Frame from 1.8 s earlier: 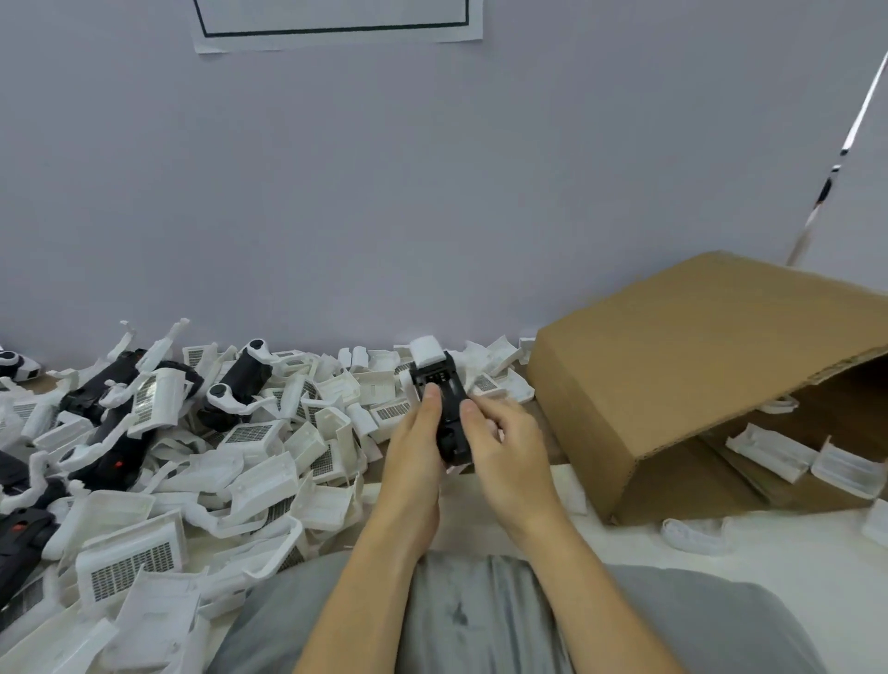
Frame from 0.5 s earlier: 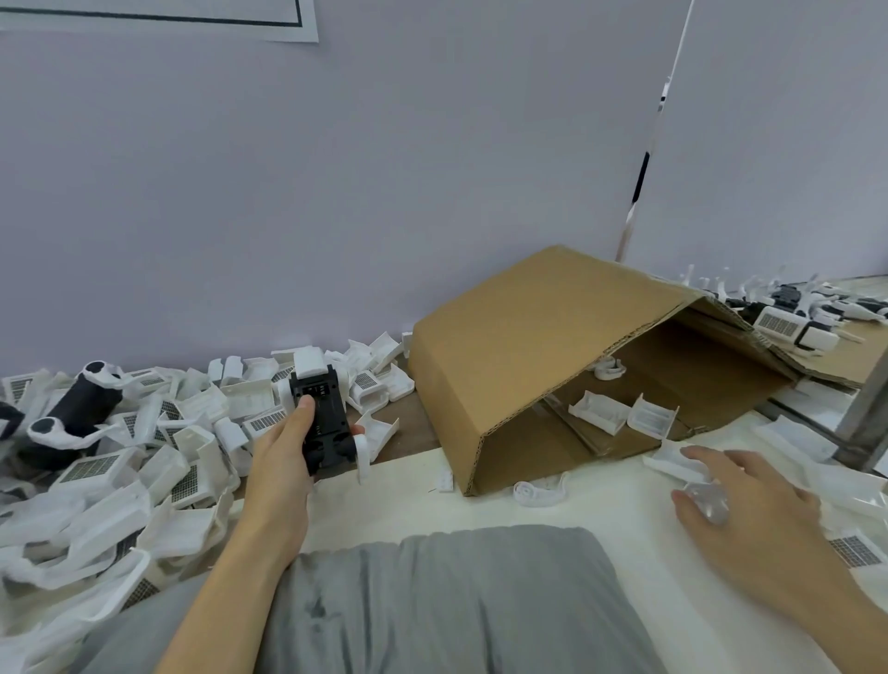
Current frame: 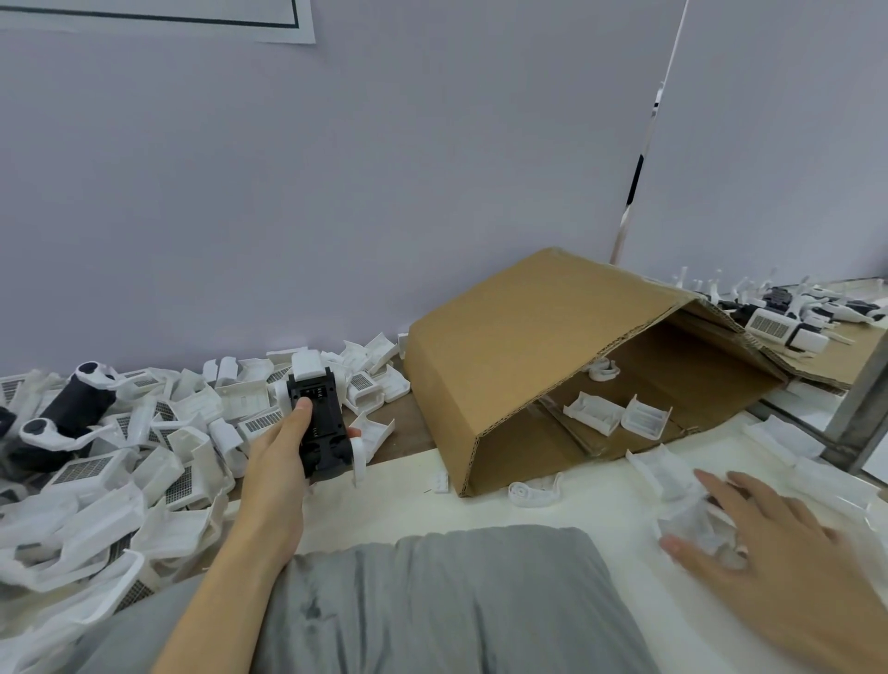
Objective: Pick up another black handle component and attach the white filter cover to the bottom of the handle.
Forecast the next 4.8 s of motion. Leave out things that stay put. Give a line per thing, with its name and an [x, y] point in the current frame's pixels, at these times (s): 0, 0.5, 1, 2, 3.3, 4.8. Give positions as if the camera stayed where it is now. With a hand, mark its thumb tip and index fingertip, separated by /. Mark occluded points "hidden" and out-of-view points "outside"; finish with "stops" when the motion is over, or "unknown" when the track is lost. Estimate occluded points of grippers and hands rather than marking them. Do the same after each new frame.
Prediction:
black handle body with white legs: [320, 420] [321, 421] [322, 421] [275, 409] [305, 396] [315, 410]
white filter cover with grille: [701, 531] [669, 487] [670, 458] [350, 435] [320, 393] [320, 418]
white filter cover with grille: [662, 474] [631, 471] [625, 446] [350, 497] stops
left hand: [305, 399]/[338, 406] [307, 401]/[338, 408] [307, 400]/[338, 413] [260, 393]/[287, 399] [289, 400]/[322, 384] [291, 393]/[331, 400]
right hand: [668, 520]/[695, 457] [643, 493]/[642, 475] [629, 457]/[638, 438] [360, 413]/[351, 414] [295, 404]/[317, 371] [326, 389]/[302, 388]

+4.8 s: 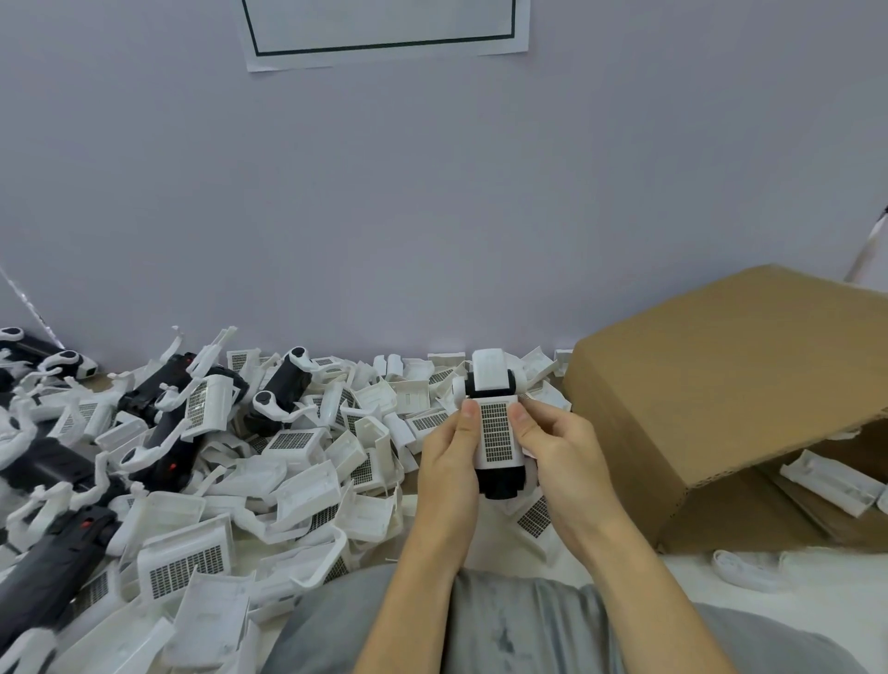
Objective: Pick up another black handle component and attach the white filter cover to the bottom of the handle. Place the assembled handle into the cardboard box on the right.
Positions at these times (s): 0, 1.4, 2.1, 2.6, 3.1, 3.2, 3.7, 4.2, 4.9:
black handle body with white legs: [495, 424] [483, 416] [492, 390] [510, 396] [515, 402] [508, 398] [471, 393] [536, 390] hidden
white filter cover with grille: [497, 432] [481, 411] [495, 382] hidden hidden hidden [477, 380] hidden hidden
left hand: [473, 403]/[512, 416] [482, 415]/[498, 411] [464, 391]/[494, 388] [460, 373]/[439, 352] [496, 380]/[494, 345] [483, 381]/[474, 353] [441, 388]/[431, 383] [469, 377]/[433, 365] [484, 428]/[506, 420]
right hand: [508, 404]/[483, 399] [498, 409]/[491, 394] [499, 414]/[520, 374] [559, 402]/[524, 400] [553, 410]/[515, 399] [553, 400]/[521, 388] [483, 403]/[506, 382] [546, 408]/[530, 417] [580, 367]/[551, 352]

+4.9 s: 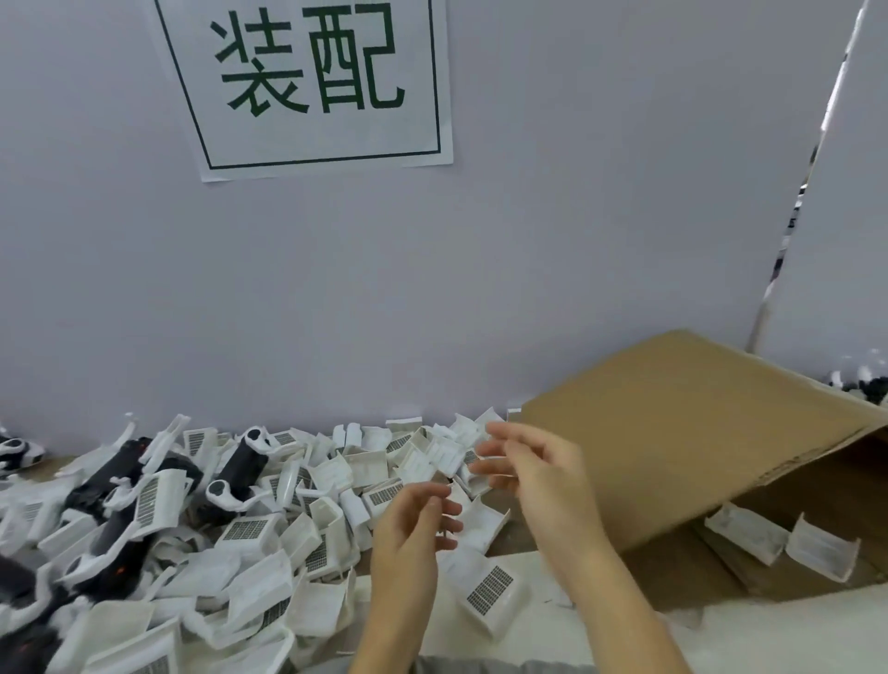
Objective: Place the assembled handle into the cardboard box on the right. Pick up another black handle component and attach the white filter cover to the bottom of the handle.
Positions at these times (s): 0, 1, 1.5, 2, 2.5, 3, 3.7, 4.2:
black handle body with white legs: [237, 474] [236, 461] [287, 411] [386, 500] [379, 498] [417, 485] [435, 495] [457, 498]
left hand: [430, 505]/[449, 497] [267, 445]/[247, 453] [298, 388]/[283, 396] [372, 489]/[383, 473] [420, 470]/[412, 484] [427, 477]/[419, 464] [447, 490]/[455, 484] [452, 528]/[475, 505]
right hand: [510, 445]/[483, 433] [468, 523]/[436, 524] [478, 523]/[447, 519] [472, 520]/[450, 498] [432, 559]/[430, 490] [447, 529]/[444, 485] [412, 560]/[426, 505] [449, 508]/[497, 451]

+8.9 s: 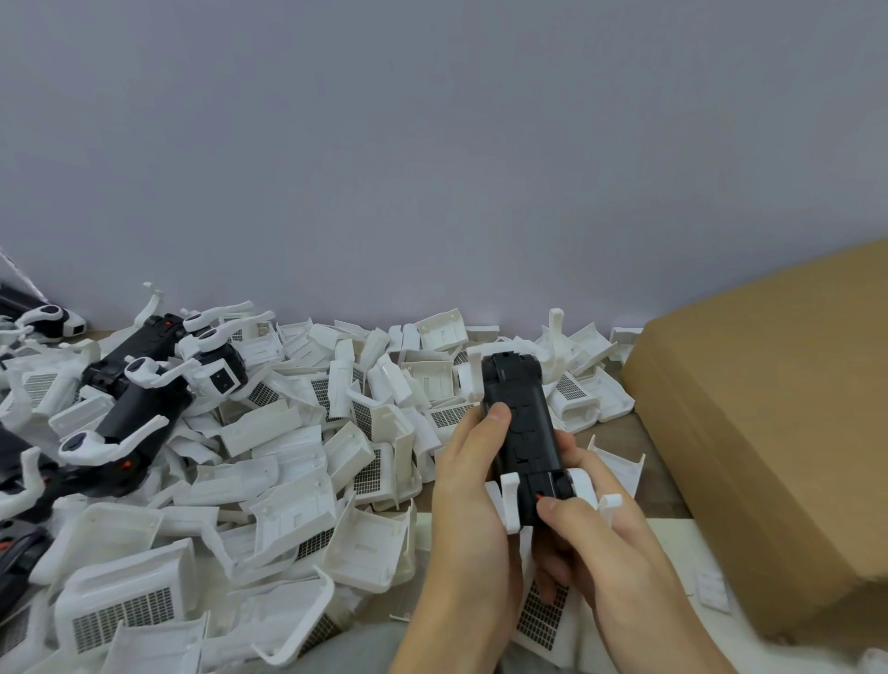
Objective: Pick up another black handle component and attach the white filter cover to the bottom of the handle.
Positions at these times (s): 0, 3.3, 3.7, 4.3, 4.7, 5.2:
black handle body with white legs: hidden hidden hidden hidden [455, 422] [474, 416]
white filter cover with grille: [544, 618] [544, 618] [544, 618] [544, 618] [544, 618] [616, 576]

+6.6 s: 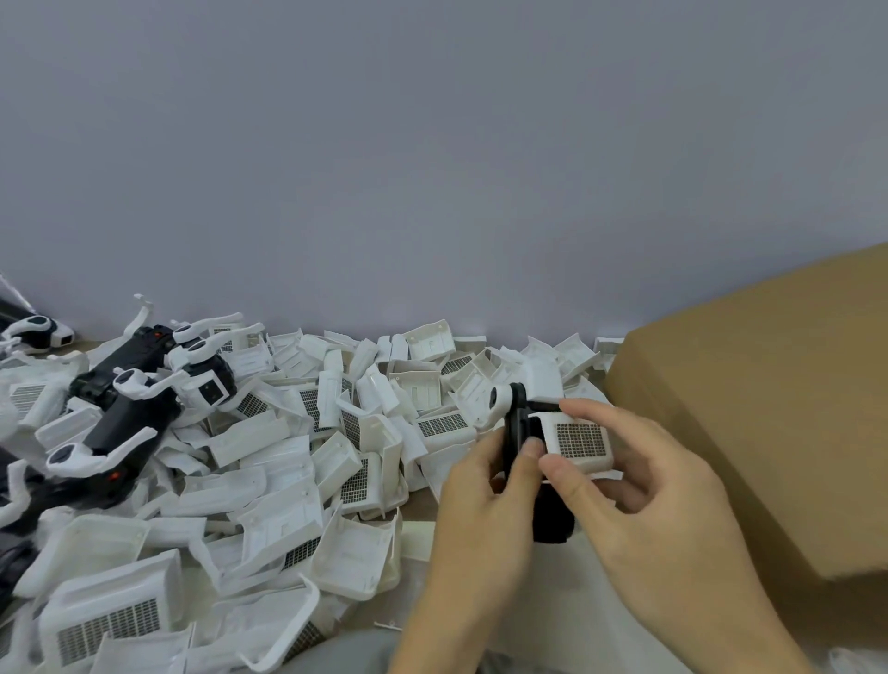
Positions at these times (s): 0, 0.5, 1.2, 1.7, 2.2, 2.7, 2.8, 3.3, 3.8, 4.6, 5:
black handle body with white legs: [538, 456] [531, 453] [522, 437] [541, 453] [563, 469] [530, 449] [537, 450] [528, 426] [581, 428] [559, 437] [567, 445]
white filter cover with grille: [574, 442] [547, 446] [526, 440] [544, 459] [561, 482] [531, 448] [537, 447] [528, 423] [588, 414] [559, 423] [589, 429]
left hand: [531, 438]/[570, 441] [498, 409]/[551, 418] [527, 429]/[541, 414] [558, 420]/[567, 426] [546, 427]/[562, 463] [533, 426]/[559, 431] [539, 434]/[555, 428] [525, 412]/[538, 410] [482, 408]/[471, 386] [510, 413]/[474, 369] [514, 414]/[496, 383]
right hand: [545, 467]/[554, 405] [550, 502]/[561, 404] [527, 499]/[559, 415] [572, 474]/[544, 443] [578, 447]/[535, 452] [555, 454]/[516, 453] [555, 451]/[524, 451] [506, 490]/[540, 413] [613, 443]/[599, 437] [559, 467]/[568, 432] [579, 453]/[571, 481]

